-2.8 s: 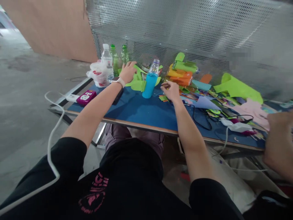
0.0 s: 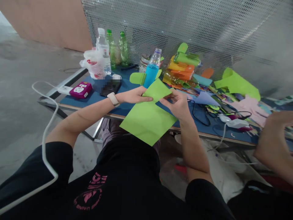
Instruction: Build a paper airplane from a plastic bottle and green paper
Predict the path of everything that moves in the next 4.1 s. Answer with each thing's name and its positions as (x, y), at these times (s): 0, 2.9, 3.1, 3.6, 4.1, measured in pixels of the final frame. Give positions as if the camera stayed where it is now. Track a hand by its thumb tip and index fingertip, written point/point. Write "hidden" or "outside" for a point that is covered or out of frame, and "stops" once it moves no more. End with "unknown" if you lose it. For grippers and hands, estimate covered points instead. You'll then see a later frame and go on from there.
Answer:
red and yellow scissors: hidden hidden (154, 58) (162, 55) (159, 59)
left hand: (155, 104)/(150, 104) (161, 106)/(155, 110) (161, 104)/(154, 108) (162, 101)/(154, 107) (162, 101)/(152, 106)
right hand: (159, 99)/(165, 96) (153, 70)/(153, 67) (152, 63)/(155, 61) (155, 58)/(161, 56) (150, 63)/(159, 59)

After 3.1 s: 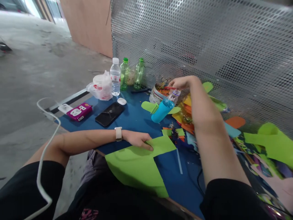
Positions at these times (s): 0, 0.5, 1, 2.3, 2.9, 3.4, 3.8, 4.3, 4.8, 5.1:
large green paper sheet: (138, 165) (138, 167) (137, 167) hidden (146, 149) (139, 152) (140, 155) (137, 152) (136, 153) (135, 154)
red and yellow scissors: (168, 89) (177, 88) (173, 91) (173, 141) (173, 148) (163, 145) (161, 146) (159, 146) (157, 144) (156, 145)
right hand: (164, 94)/(168, 92) (168, 89)/(176, 88) (162, 94)/(174, 90) (160, 134)/(168, 134) (157, 146)/(176, 146) (150, 145)/(167, 147) (148, 146)/(164, 149) (147, 145)/(164, 149) (145, 143)/(159, 149) (144, 143)/(159, 150)

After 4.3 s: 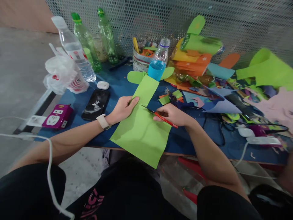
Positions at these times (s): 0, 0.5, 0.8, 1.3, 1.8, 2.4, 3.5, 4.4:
large green paper sheet: (142, 131) (141, 132) (140, 134) (140, 134) (137, 138) (134, 130) (133, 131) (133, 133)
left hand: (141, 96)/(128, 106) (138, 96)/(127, 105) (136, 95)/(127, 105) (135, 95)/(126, 104) (136, 94)/(127, 104) (145, 108)/(139, 107) (144, 108)/(139, 110) (146, 111)/(141, 113)
right hand: (149, 121)/(166, 118) (147, 120)/(162, 119) (146, 121)/(162, 120) (145, 120)/(162, 120) (143, 120)/(159, 122) (146, 118)/(161, 119) (144, 118)/(161, 118) (144, 119)/(159, 120)

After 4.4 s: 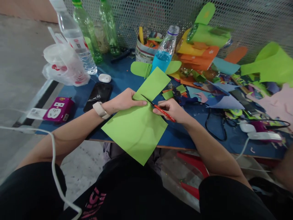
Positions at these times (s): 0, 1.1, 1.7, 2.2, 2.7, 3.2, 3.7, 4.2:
large green paper sheet: (136, 127) (138, 128) (140, 129) (140, 131) (140, 132) (139, 133) (138, 132) (137, 132)
left hand: (150, 106)/(144, 107) (151, 105)/(139, 110) (151, 108)/(142, 112) (152, 108)/(140, 112) (152, 109)/(143, 114) (152, 109)/(140, 113) (150, 103)/(150, 83) (146, 104)/(148, 99)
right hand: (149, 113)/(163, 115) (147, 113)/(160, 115) (146, 114)/(160, 115) (145, 113)/(159, 115) (145, 114)/(161, 115) (145, 115)/(158, 117) (145, 114)/(155, 116) (145, 114)/(160, 116)

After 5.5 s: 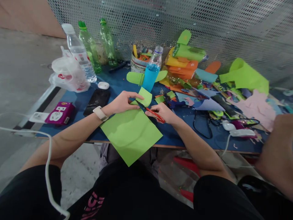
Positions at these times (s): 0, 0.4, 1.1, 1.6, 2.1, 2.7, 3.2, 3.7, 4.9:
large green paper sheet: (130, 133) (130, 134) (130, 134) (131, 127) (124, 110) (127, 58) (122, 38) (125, 56) (128, 75)
red and yellow scissors: (152, 112) (154, 114) (153, 113) (153, 112) (155, 106) (147, 65) (130, 17) (129, 42) (135, 108)
small green paper rectangle: (145, 97) (147, 97) (147, 98) (142, 90) (125, 65) (99, 50) (116, 65) (127, 76) (110, 64)
left hand: (141, 109)/(142, 102) (142, 110)/(143, 104) (142, 112)/(145, 104) (140, 105)/(140, 94) (127, 85)/(125, 70) (110, 66)/(108, 59) (120, 78)/(122, 74) (126, 88)/(131, 83) (114, 70)/(115, 72)
right hand: (141, 114)/(152, 118) (141, 116)/(153, 119) (141, 116)/(153, 119) (142, 114)/(154, 117) (142, 111)/(154, 112) (131, 58)/(142, 67) (138, 29)/(140, 17) (126, 42)/(131, 38) (123, 64)/(124, 67)

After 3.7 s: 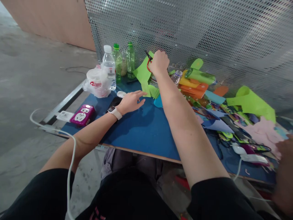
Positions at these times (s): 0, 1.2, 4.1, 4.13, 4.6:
large green paper sheet: (144, 71) (145, 88) (168, 66) (167, 66) (162, 69)
red and yellow scissors: (150, 62) (149, 119) stops
small green paper rectangle: (146, 89) (134, 77) (142, 90) stops
left hand: (143, 100)/(147, 95) (136, 83)/(135, 84) (139, 96)/(142, 98) stops
right hand: (148, 61)/(153, 59) (144, 79)/(144, 81) (184, 71)/(184, 71) (184, 73)/(183, 73) (175, 81)/(176, 80)

